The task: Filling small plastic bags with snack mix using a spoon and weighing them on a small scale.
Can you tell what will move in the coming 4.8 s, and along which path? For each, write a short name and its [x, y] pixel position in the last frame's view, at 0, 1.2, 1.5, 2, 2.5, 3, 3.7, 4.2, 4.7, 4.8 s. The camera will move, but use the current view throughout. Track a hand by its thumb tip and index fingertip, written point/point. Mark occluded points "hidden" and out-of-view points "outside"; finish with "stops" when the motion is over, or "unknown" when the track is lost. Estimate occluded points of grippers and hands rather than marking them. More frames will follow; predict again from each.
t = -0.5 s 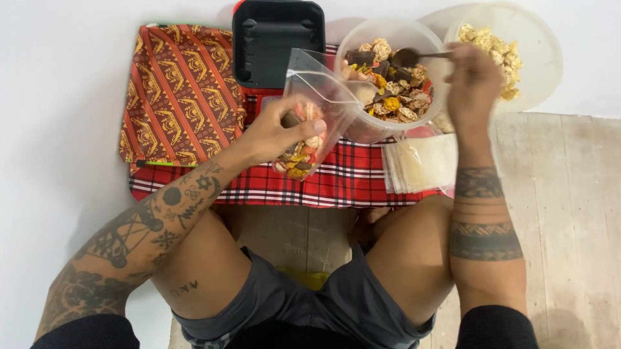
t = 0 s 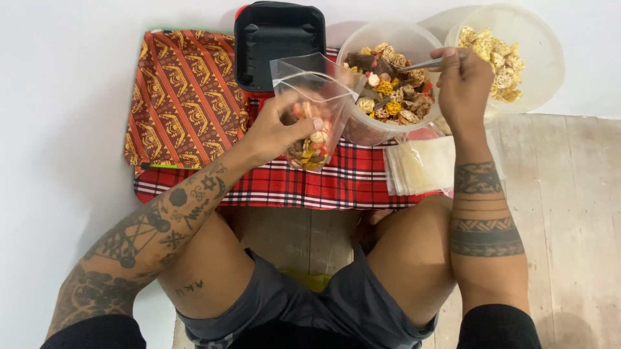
metal spoon: [427, 64] [436, 85] [434, 77] [391, 91] [353, 106] [402, 63] [425, 72] [398, 89] [362, 109] [377, 93]
small clear zip bag of snack mix: [312, 116] [304, 133] [305, 142] [307, 147] [319, 146] [321, 148] [325, 155] [322, 152] stops
left hand: [317, 126]/[321, 105] [325, 133]/[313, 132] [325, 139]/[314, 143] [330, 148]/[319, 148] [325, 147]/[329, 145] [313, 155]/[322, 139] [325, 127]/[337, 128] [323, 128]/[333, 129] [322, 135]/[326, 134] [318, 131]/[325, 132]
right hand: [448, 48]/[434, 55] [481, 58]/[466, 66] [479, 50]/[462, 62] [426, 59]/[412, 72] [373, 102]/[368, 99] [456, 49]/[441, 52] [470, 56]/[453, 60] [441, 67]/[427, 70] [377, 99]/[371, 97] [409, 76]/[402, 81]

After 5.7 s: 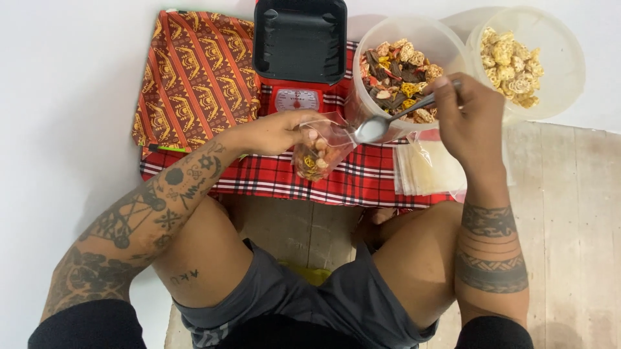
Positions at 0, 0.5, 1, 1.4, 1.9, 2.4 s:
metal spoon: [408, 111] [420, 94] [378, 114] [374, 116] [425, 74] [443, 64]
left hand: [308, 135]/[328, 124] [314, 135]/[330, 129] [311, 142]/[332, 127] [305, 147]/[339, 136] [304, 140]/[312, 143] [306, 139]/[309, 142]
right hand: [439, 82]/[427, 90] [475, 65]/[448, 79] [361, 122]/[353, 125] [359, 129]/[351, 129] [465, 59]/[453, 64] [464, 55]/[463, 60]

